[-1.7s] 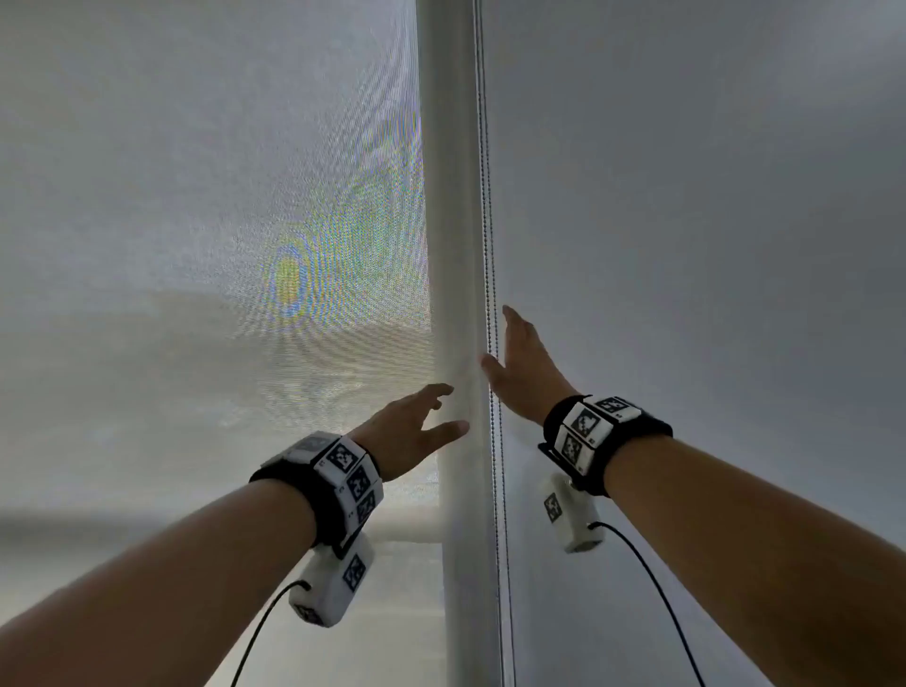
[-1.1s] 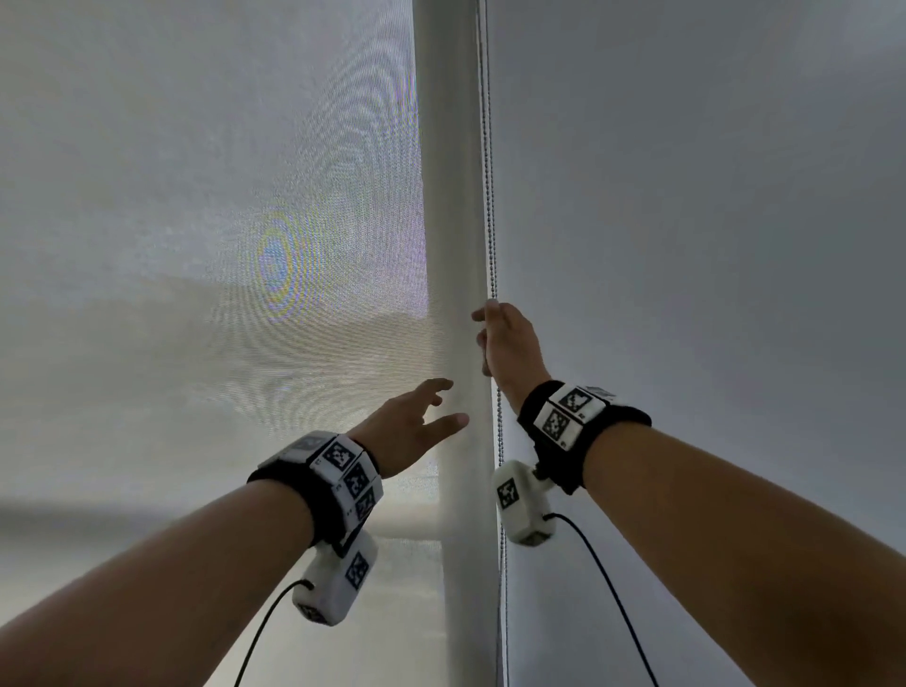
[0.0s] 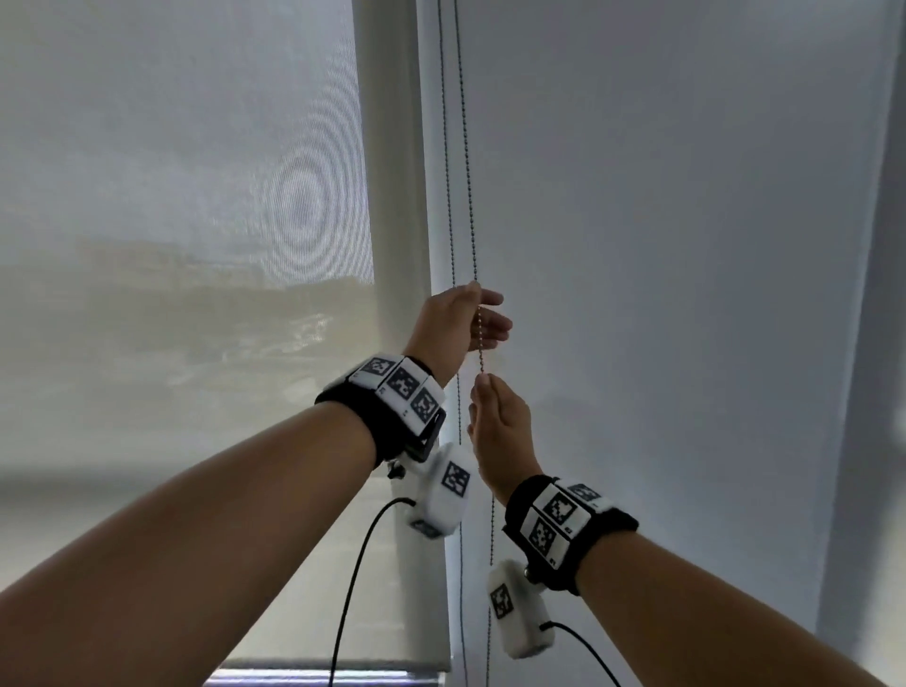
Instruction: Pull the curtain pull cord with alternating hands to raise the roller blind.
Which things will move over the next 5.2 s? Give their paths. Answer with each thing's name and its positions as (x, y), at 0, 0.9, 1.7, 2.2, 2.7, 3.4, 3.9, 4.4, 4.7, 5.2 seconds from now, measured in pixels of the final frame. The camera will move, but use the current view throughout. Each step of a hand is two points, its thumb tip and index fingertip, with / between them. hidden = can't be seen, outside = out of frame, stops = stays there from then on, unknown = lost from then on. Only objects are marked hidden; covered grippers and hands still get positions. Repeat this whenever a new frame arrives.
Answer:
metal bead pull cord: (480, 347) (480, 364) (476, 373) (475, 421) (481, 389) (473, 392) (478, 403) (470, 388) (468, 381) (473, 397)
gray fabric roller blind: (215, 319) (201, 312) (187, 293) (222, 307) (217, 270) (209, 237) (234, 216) (227, 200) (213, 184) (196, 171)
left hand: (470, 285)/(500, 304) (479, 411)/(495, 401) (447, 353)/(483, 369) (472, 361)/(488, 359) (476, 440)/(490, 426) (442, 345)/(481, 357) (473, 326)/(489, 348) (472, 378)/(479, 388) (467, 430)/(484, 428) (473, 413)/(501, 437)
right hand: (481, 381)/(479, 418) (498, 284)/(467, 293) (476, 325)/(461, 364) (475, 428)/(481, 464) (490, 289)/(459, 300) (474, 365)/(465, 405) (478, 440)/(481, 477) (497, 367)/(472, 374) (478, 280)/(441, 298) (469, 296)/(475, 332)

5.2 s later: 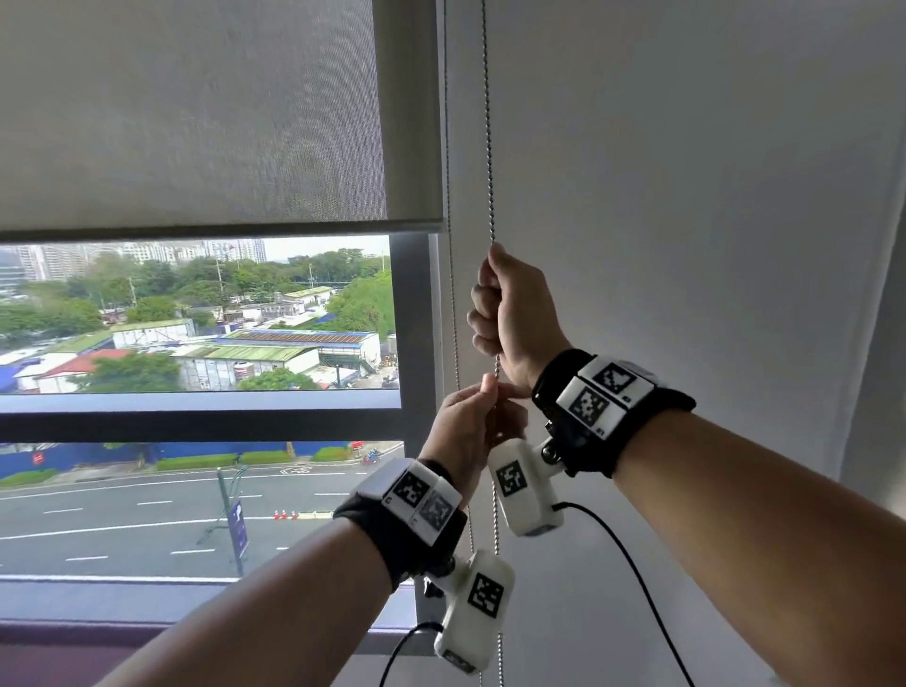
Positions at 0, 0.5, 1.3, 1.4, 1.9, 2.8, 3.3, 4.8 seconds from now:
metal bead pull cord: (495, 357) (510, 345) (489, 354) (486, 345) (500, 366) (513, 364) (488, 342) (502, 325)
gray fabric roller blind: (219, 116) (246, 96) (246, 69) (241, 56) hidden hidden hidden hidden
left hand: (494, 374)/(523, 397) (476, 260)/(522, 280) (490, 352)/(501, 340) (487, 372)/(499, 369) (502, 397)/(527, 420) (500, 273)/(531, 291) (485, 341)/(498, 336) (472, 297)/(509, 309)
right hand: (494, 255)/(501, 291) (512, 349)/(516, 392) (520, 327)/(496, 334) (520, 271)/(488, 285) (494, 246)/(501, 275) (510, 385)/(522, 422) (518, 365)/(493, 375) (501, 336)/(498, 362)

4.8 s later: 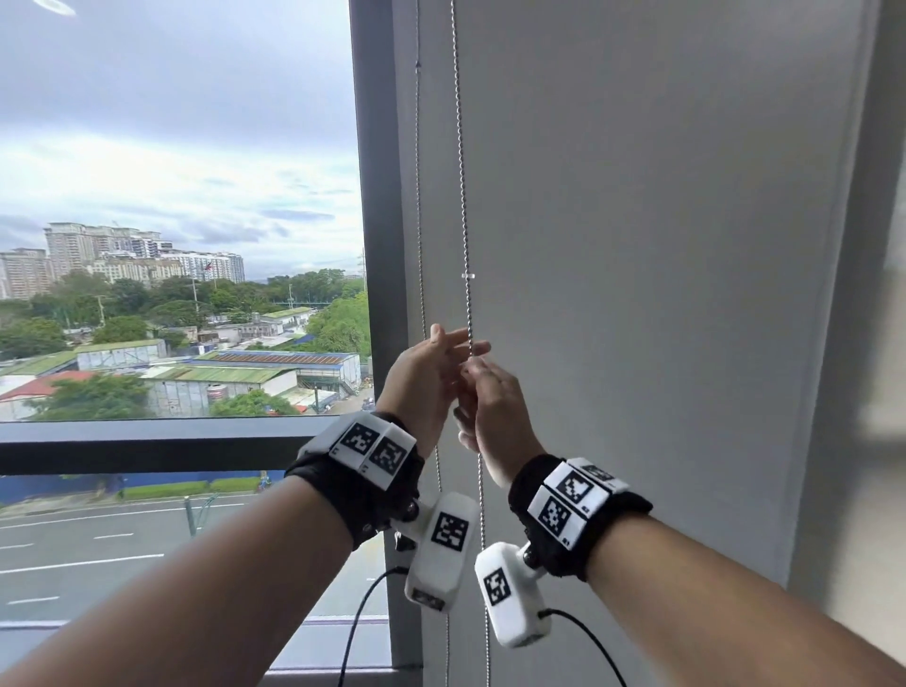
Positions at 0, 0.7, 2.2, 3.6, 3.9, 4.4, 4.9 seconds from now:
metal bead pull cord: (471, 354) (463, 333) (473, 351) (457, 371) (457, 370) (462, 362) (465, 363)
left hand: (442, 326)/(478, 338) (452, 343)/(474, 339) (463, 440)/(485, 426) (452, 414)/(469, 410) (457, 436)/(467, 435) (464, 441)/(491, 453) (436, 304)/(476, 317)
right hand: (471, 364)/(468, 390) (462, 402)/(467, 430) (474, 334)/(477, 362) (478, 319)/(448, 321) (457, 264)/(424, 277) (459, 295)/(463, 325) (460, 374)/(465, 406)

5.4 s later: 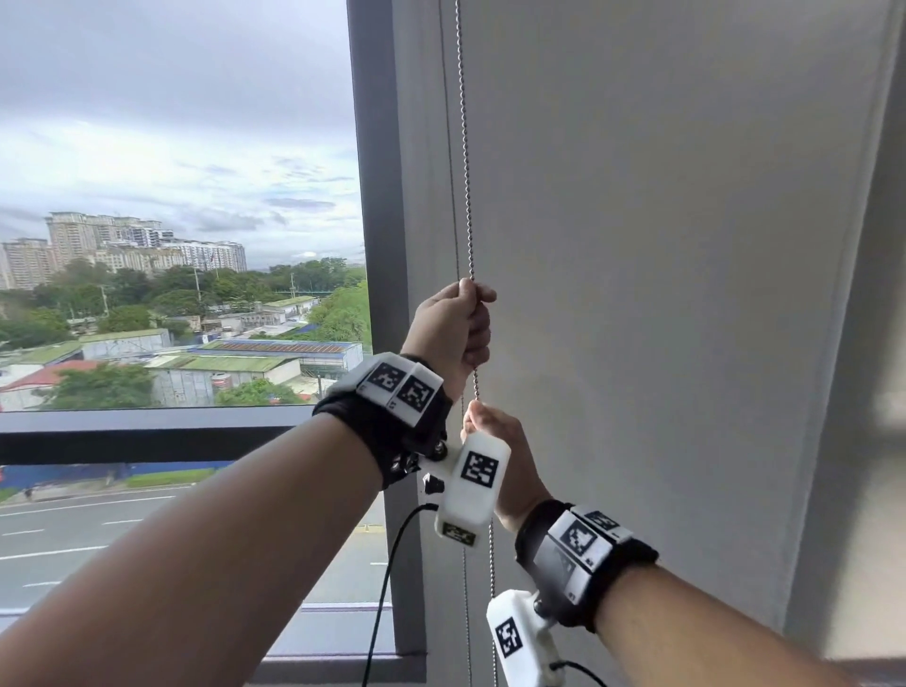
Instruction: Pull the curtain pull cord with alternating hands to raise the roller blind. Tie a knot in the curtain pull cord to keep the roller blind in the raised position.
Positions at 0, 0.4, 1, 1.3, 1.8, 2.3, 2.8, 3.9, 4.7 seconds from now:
metal bead pull cord: (474, 361) (466, 346) (455, 359) (465, 375) (460, 361) (458, 322) (450, 311) (446, 310) (450, 300)
left hand: (467, 284)/(488, 302) (458, 354)/(475, 346) (448, 424)/(463, 425) (461, 416)/(473, 426) (463, 400)/(483, 418) (462, 394)/(479, 393) (456, 387)/(469, 381) (450, 327)/(456, 321) (453, 323)/(471, 349)
right hand: (471, 405)/(482, 441) (463, 438)/(458, 467) (476, 320)/(446, 327) (461, 290)/(451, 312) (457, 294)/(454, 321) (453, 298)/(437, 313) (446, 293)/(429, 299) (441, 353)/(430, 355) (481, 322)/(497, 322)

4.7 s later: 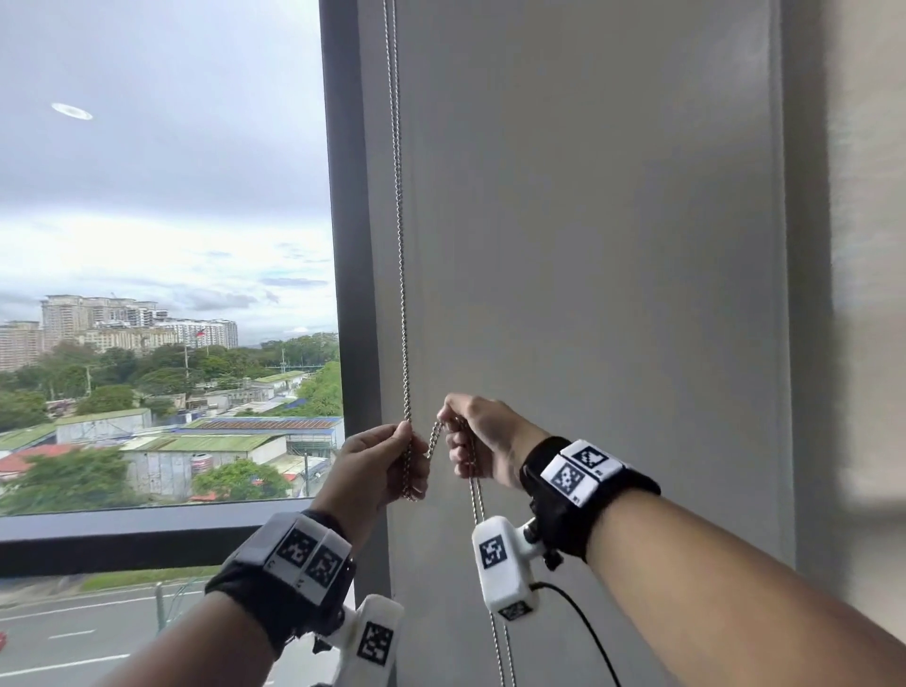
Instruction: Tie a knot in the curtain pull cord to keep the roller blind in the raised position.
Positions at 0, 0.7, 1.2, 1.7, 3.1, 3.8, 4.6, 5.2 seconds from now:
metal bead pull cord: (408, 404) (421, 381) (437, 388) (440, 391) (429, 393) (445, 411) stops
left hand: (411, 426)/(427, 451) (446, 461)/(443, 441) (408, 423)/(415, 426) (429, 409)/(441, 433) (360, 397)/(335, 424) (410, 448)/(370, 492) (438, 435)/(436, 449) (440, 444)/(449, 455)
right hand: (439, 422)/(453, 423) (422, 375)/(403, 383) (429, 367)/(415, 376) (439, 371)/(424, 379) (447, 451)/(428, 419) (440, 440)/(435, 430) (451, 448)/(432, 448) (445, 409)/(433, 396)

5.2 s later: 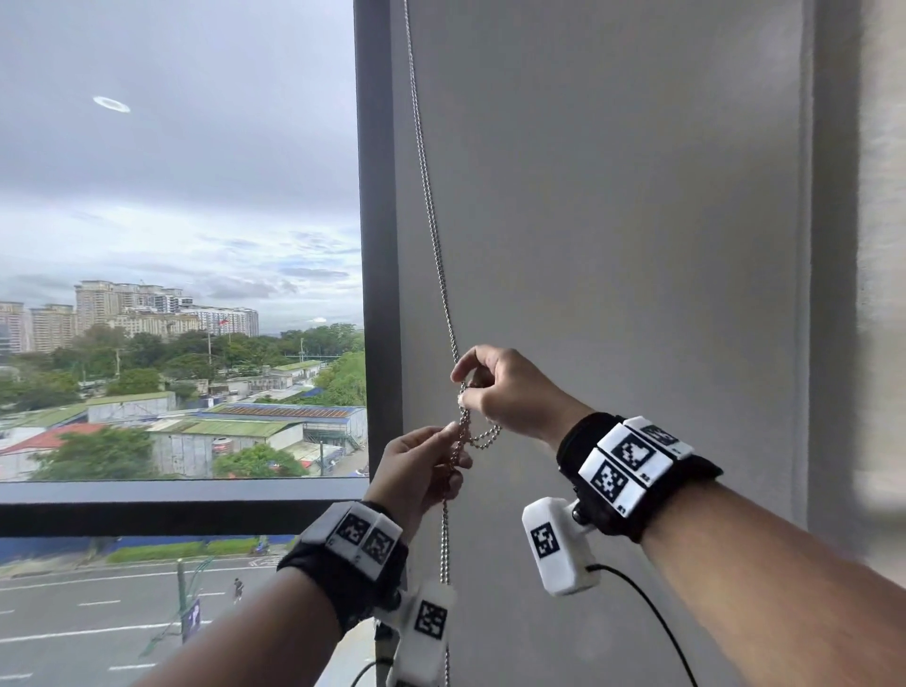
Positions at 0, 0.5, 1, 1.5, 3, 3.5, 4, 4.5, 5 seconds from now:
metal bead pull cord: (464, 401) (460, 404) (450, 407) (453, 428) (384, 401) (395, 401) (387, 386) (449, 367) (444, 371)
left hand: (460, 426)/(467, 437) (457, 444)/(456, 458) (452, 437)/(466, 439) (455, 479)/(469, 485) (408, 399)/(416, 405) (389, 397)/(405, 384) (389, 423)/(352, 380) (458, 409)/(453, 398) (473, 408)/(465, 402)
right hand: (465, 394)/(454, 382) (465, 384)/(451, 381) (453, 384)/(437, 385) (440, 395)/(455, 390) (449, 467)/(445, 477) (437, 402)/(434, 422) (432, 384)/(428, 400) (455, 343)/(439, 342) (451, 353)/(435, 361)

